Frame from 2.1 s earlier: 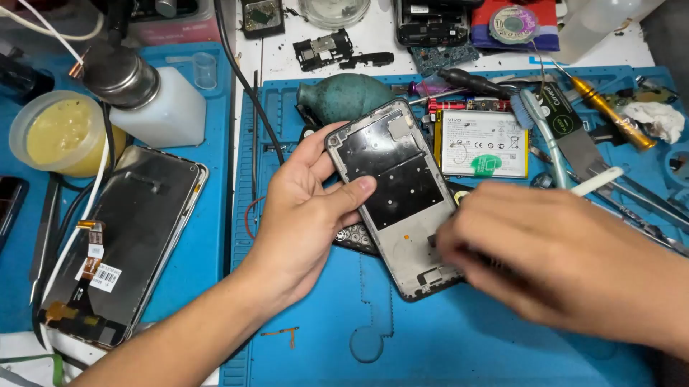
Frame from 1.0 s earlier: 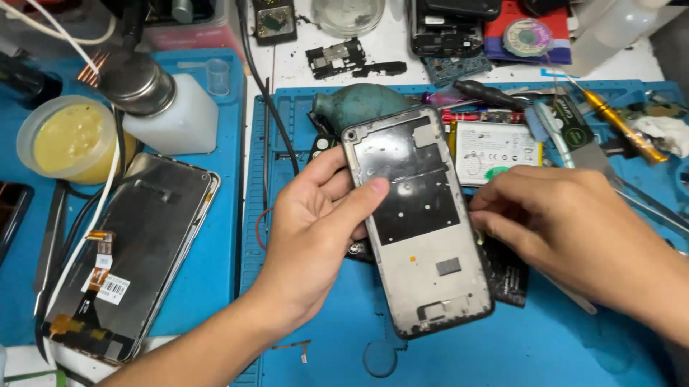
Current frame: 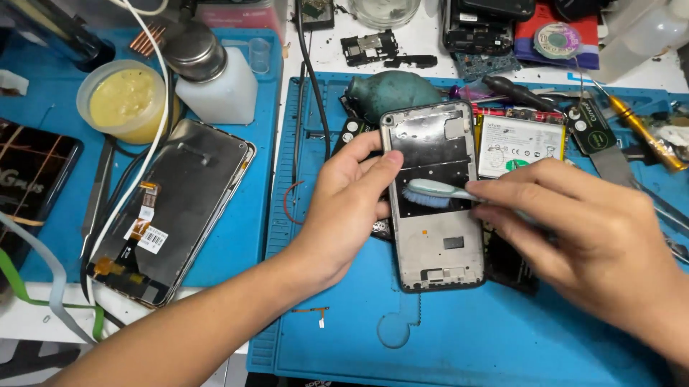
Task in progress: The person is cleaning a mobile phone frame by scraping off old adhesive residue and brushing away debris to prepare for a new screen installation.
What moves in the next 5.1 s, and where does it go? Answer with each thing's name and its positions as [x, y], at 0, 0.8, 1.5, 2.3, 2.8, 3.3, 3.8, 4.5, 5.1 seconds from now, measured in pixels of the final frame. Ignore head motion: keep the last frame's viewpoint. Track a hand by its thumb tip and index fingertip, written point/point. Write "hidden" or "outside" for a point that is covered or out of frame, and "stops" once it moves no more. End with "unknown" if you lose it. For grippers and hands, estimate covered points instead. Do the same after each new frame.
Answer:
phone frame: [433, 197] [429, 194] [430, 198] [431, 198] [427, 194] [427, 191] [428, 190] [381, 155] [310, 121]
white-handled craft knife: [557, 217] [557, 217] [557, 217] [557, 217] [557, 217] [558, 232] [585, 218] [584, 233] [563, 229]
toothbrush: [517, 211] [498, 275] [518, 215] [524, 239] [622, 187] [579, 217] [574, 188] stops
black OG Plus box: [487, 245] [487, 245] [487, 245] [487, 245] [487, 245] [487, 245] [487, 245] [487, 245] [457, 213]
left hand: [397, 153]/[411, 142] [396, 158]/[410, 148] [397, 158]/[408, 159] [397, 160]/[411, 156] [393, 155]/[406, 143] [425, 184]/[405, 139] [427, 186]/[404, 138] [384, 155]/[363, 108] [325, 138]/[281, 71]
right hand: [483, 217]/[471, 190] [482, 287]/[442, 271] [498, 238]/[476, 225] [511, 256]/[465, 230] [594, 173]/[577, 170] [555, 254]/[557, 220] [572, 226]/[540, 212] [547, 215]/[511, 222] [502, 212]/[489, 223]

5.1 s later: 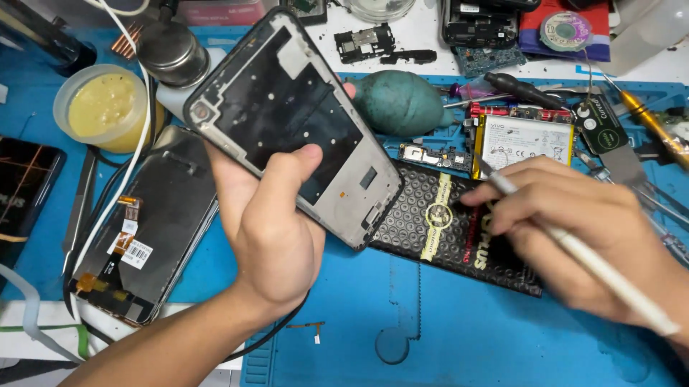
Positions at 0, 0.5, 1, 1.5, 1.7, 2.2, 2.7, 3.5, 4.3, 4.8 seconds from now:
phone frame: [296, 129] [257, 118] [355, 180] [365, 190] [366, 181] [345, 185] [346, 190] stops
white-handled craft knife: [574, 247] [608, 297] outside [609, 229] [650, 210] [563, 260] [547, 267] [554, 285] stops
black OG Plus box: [458, 223] [479, 215] [564, 78] [551, 88] stops
left hand: [312, 149]/[263, 75] [269, 147]/[232, 49] [369, 192]/[379, 116] [365, 190]/[392, 130] [361, 191]/[399, 143] [353, 181]/[376, 116] [368, 179]/[367, 113] [394, 182]/[372, 116] [408, 195]/[370, 109] [401, 193]/[369, 108]
right hand: [505, 222]/[491, 233] [517, 258]/[533, 255] [601, 164]/[607, 156] [560, 202]/[536, 158] [597, 187]/[566, 146] [466, 252]/[476, 252] [461, 258]/[468, 258] [462, 261]/[472, 270] stops

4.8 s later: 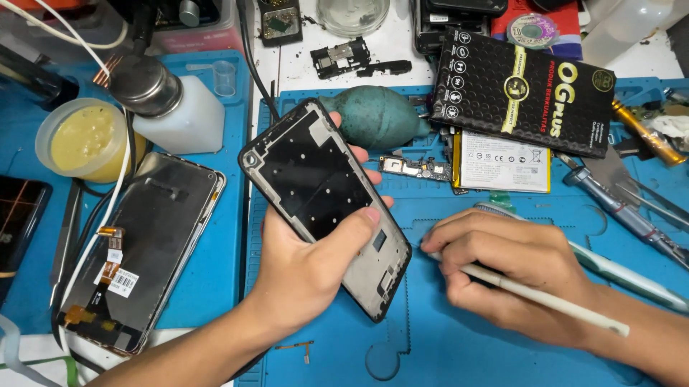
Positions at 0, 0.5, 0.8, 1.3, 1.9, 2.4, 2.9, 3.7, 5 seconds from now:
phone frame: [326, 206] [326, 205] [324, 206] [324, 206] [329, 214] [324, 208] [323, 206] [330, 213] [378, 282]
white-handled craft knife: [523, 291] [529, 290] [525, 288] [524, 296] [526, 291] [519, 298] [517, 299] [517, 298] [582, 243]
left hand: [374, 207]/[339, 125] [364, 215]/[340, 122] [360, 215]/[339, 124] [360, 217]/[336, 128] [370, 234]/[350, 138] [364, 226]/[339, 129] [364, 221]/[340, 127] [370, 229]/[353, 144] [394, 249]/[428, 180]
right hand: [444, 273]/[450, 276] [443, 270]/[452, 275] [444, 268]/[453, 277] [443, 270]/[451, 278] [443, 272]/[453, 274] [442, 272]/[449, 274] [442, 273]/[449, 276] [438, 279]/[446, 284] [485, 228]/[496, 220]

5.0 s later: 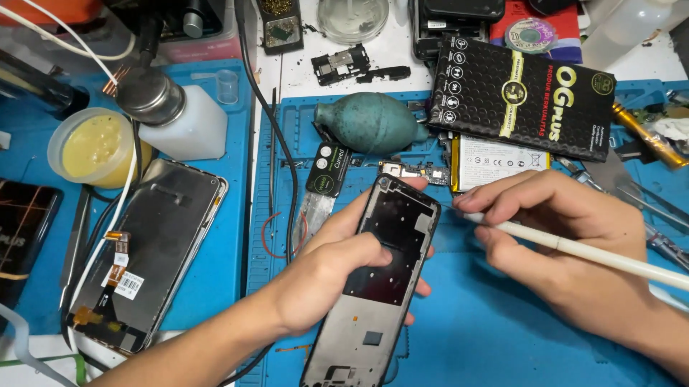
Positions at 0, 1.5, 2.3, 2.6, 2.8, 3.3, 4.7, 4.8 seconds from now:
phone frame: [372, 288] [379, 295] [379, 294] [378, 297] stops
white-handled craft knife: [576, 249] [579, 289] [578, 292] [579, 287] [582, 264] [580, 272] [572, 286] [572, 285]
left hand: [388, 255]/[423, 186] [384, 279]/[449, 218] [384, 278]/[449, 217] [389, 277]/[448, 221] [391, 276]/[443, 216] [394, 270]/[441, 221] [401, 274]/[424, 266] [400, 274]/[425, 266]
right hand: [479, 234]/[491, 226] [478, 255]/[487, 264] [485, 256]/[493, 267] [478, 250]/[487, 259] [478, 244]/[488, 241] [485, 251]/[499, 240] [482, 258]/[498, 258] [481, 259]/[495, 259]

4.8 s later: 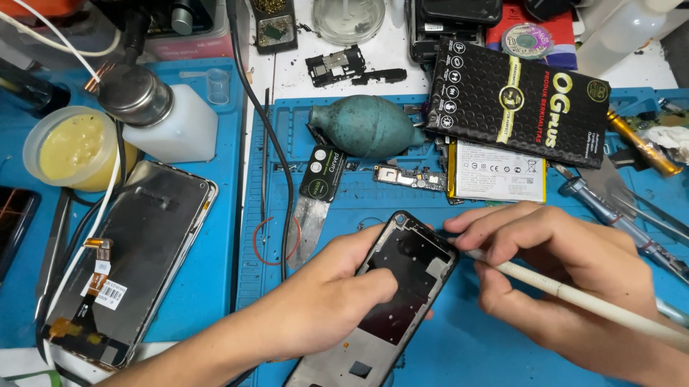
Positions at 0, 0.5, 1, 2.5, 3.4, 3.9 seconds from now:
white-handled craft knife: [573, 295] [573, 309] [573, 309] [580, 259] [576, 233] [575, 204]
left hand: [397, 281]/[422, 273] [409, 286]/[444, 230] [408, 278]/[447, 242] [406, 281]/[438, 231] stops
right hand: [479, 266]/[494, 267] [475, 264]/[495, 274] [476, 267]/[501, 274] [490, 260]/[500, 252] [483, 247]/[504, 238] [489, 230]/[507, 217]

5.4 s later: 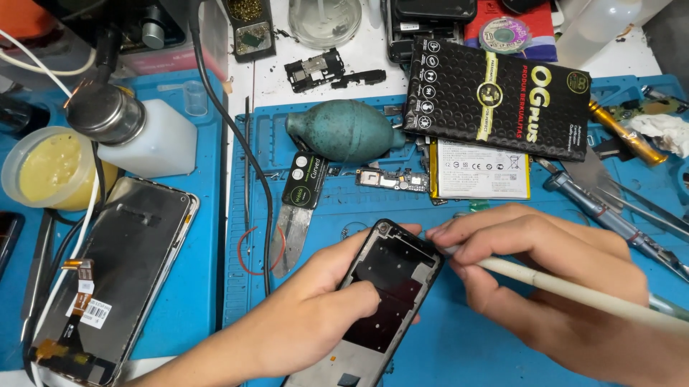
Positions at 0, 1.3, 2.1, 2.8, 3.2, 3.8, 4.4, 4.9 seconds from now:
white-handled craft knife: [558, 287] [559, 294] [559, 297] [558, 302] [559, 300] [556, 303] stops
left hand: [387, 286]/[422, 232] [392, 282]/[427, 239] [393, 279]/[425, 237] [394, 282]/[428, 239] [392, 283]/[425, 238] [388, 285]/[425, 238] [393, 282]/[427, 245] [388, 287]/[430, 246]
right hand: [466, 269]/[458, 262] [461, 271]/[467, 275] [461, 275]/[462, 273] [461, 277]/[460, 276] stops

